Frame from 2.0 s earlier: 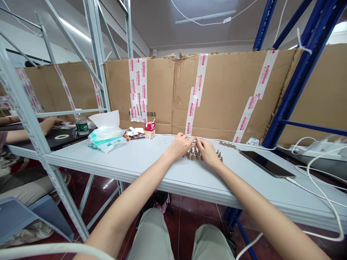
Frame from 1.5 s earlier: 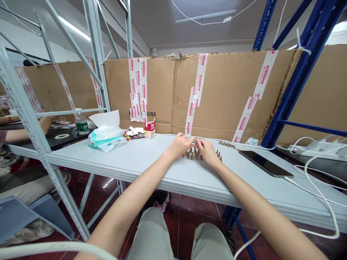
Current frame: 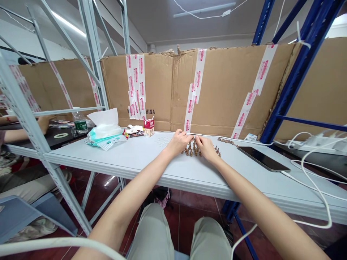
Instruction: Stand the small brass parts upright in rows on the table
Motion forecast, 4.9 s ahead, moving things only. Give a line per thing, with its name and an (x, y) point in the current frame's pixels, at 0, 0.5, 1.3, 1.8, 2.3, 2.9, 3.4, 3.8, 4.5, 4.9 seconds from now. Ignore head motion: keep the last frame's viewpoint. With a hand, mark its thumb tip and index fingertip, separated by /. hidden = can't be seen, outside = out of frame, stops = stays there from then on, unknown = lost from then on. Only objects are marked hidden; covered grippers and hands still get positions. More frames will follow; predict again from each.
left hand: (193, 140)/(191, 138) (193, 138)/(192, 139) (194, 138)/(194, 136) (195, 137)/(191, 139) (194, 137)/(192, 137) (194, 138)/(191, 141) (195, 137)/(194, 139) (172, 132)/(173, 133) (157, 143)/(157, 142) (157, 143)/(156, 142)
right hand: (196, 136)/(197, 145) (197, 135)/(198, 143) (198, 134)/(198, 142) (196, 134)/(197, 141) (196, 134)/(194, 139) (194, 137)/(192, 139) (196, 135)/(195, 138) (197, 137)/(194, 133) (198, 136)/(196, 137) (198, 135)/(199, 136)

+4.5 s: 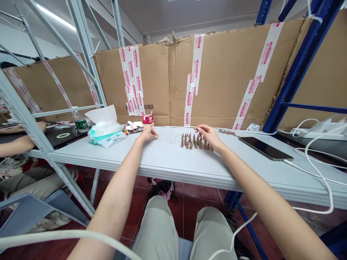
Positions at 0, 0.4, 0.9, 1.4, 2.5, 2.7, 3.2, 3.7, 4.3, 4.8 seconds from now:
small brass part: (196, 129) (194, 131) (193, 141) (194, 146) (197, 146) stops
small brass part: hidden hidden hidden hidden hidden (236, 137) (205, 134) (202, 135) (200, 132) (201, 131)
left hand: (157, 138)/(157, 137) (157, 138)/(156, 137) (158, 132)/(158, 132) (158, 133)/(159, 133) (171, 129)/(171, 130) (172, 130)/(173, 130) (191, 132)/(190, 125) (201, 137)/(201, 135) (200, 134)/(197, 132) (200, 133)/(198, 132)
right hand: (197, 128)/(195, 130) (197, 128)/(198, 129) (194, 139)/(195, 141) (194, 145)/(196, 146) (238, 138)/(237, 137) (237, 139)/(236, 139) (209, 135)/(207, 131) (203, 138)/(202, 132) (202, 133)/(205, 138) (202, 131)/(205, 137)

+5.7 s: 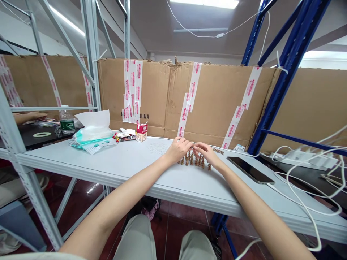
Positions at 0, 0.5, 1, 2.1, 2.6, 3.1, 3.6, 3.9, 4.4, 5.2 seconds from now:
small brass part: (193, 145) (193, 146) (191, 147) (193, 147) (193, 146) (192, 148) (191, 148) (194, 149) (194, 149) (192, 157)
left hand: (193, 149)/(191, 146) (192, 148)/(189, 146) (192, 149)/(190, 146) (193, 148)/(191, 148) (191, 148)/(189, 150) (191, 148)/(189, 152) (193, 150)/(190, 153) (188, 144)/(188, 145) (148, 141)/(148, 139) (146, 143)/(148, 142)
right hand: (194, 147)/(196, 152) (194, 147)/(196, 152) (194, 149)/(195, 152) (195, 148)/(195, 151) (196, 148)/(196, 151) (196, 149)/(195, 153) (193, 150)/(191, 150) (195, 149)/(194, 149) (195, 150)/(195, 150) (193, 158)/(192, 159)

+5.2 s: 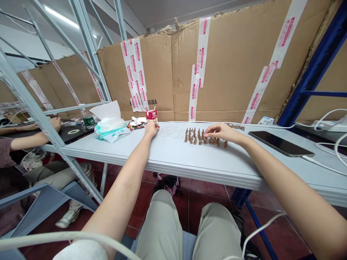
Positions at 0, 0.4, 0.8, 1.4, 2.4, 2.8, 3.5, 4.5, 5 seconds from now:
small brass part: hidden hidden hidden hidden hidden (243, 130) (213, 122) (210, 123) (210, 120)
left hand: (158, 129)/(159, 128) (158, 127)/(159, 127) (159, 126)/(159, 127) (160, 125)/(160, 127) (160, 124)/(161, 126) (160, 124)/(161, 126) (189, 124)/(189, 118) (210, 124)/(207, 122) (212, 123)/(210, 120)
right hand: (205, 136)/(205, 137) (206, 139)/(206, 140) (205, 141)/(206, 140) (212, 128)/(211, 128) (244, 129)/(241, 129) (243, 131)/(242, 131) (215, 124)/(213, 120) (211, 120)/(213, 130) (212, 119)/(214, 127)

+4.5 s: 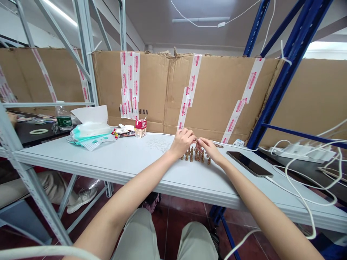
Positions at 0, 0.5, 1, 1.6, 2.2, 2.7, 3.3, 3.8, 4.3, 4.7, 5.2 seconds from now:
left hand: (197, 141)/(194, 139) (199, 141)/(197, 138) (198, 140)/(195, 137) (197, 141)/(194, 138) (197, 141)/(193, 140) (198, 143)/(193, 142) (198, 143)/(194, 141) (198, 140)/(193, 143) (200, 141)/(195, 141) (198, 141)/(194, 141) (199, 137)/(199, 145)

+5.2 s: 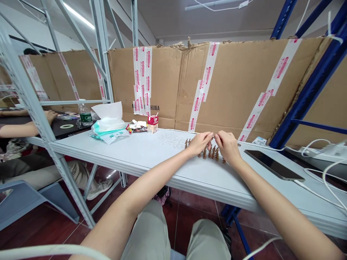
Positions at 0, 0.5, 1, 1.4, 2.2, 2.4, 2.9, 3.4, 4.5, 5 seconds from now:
small brass part: (214, 136) (216, 136) (217, 136) (216, 136) (214, 136) (214, 136) (214, 137) (212, 136) (209, 142) (209, 145)
left hand: (214, 134)/(213, 142) (216, 138)/(217, 137) (217, 136)/(216, 138) (216, 134)/(212, 143) (215, 134)/(211, 143) (215, 134)/(212, 144) (215, 135)/(212, 142) (214, 134)/(209, 141) (157, 133)/(157, 133) (157, 136)/(158, 135)
right hand: (215, 136)/(218, 142) (218, 134)/(222, 142) (218, 133)/(222, 141) (216, 135)/(220, 142) (214, 136)/(217, 143) (215, 137)/(218, 143) (216, 136)/(218, 142) (214, 137)/(214, 140) (210, 141)/(210, 140) (208, 145)/(210, 145)

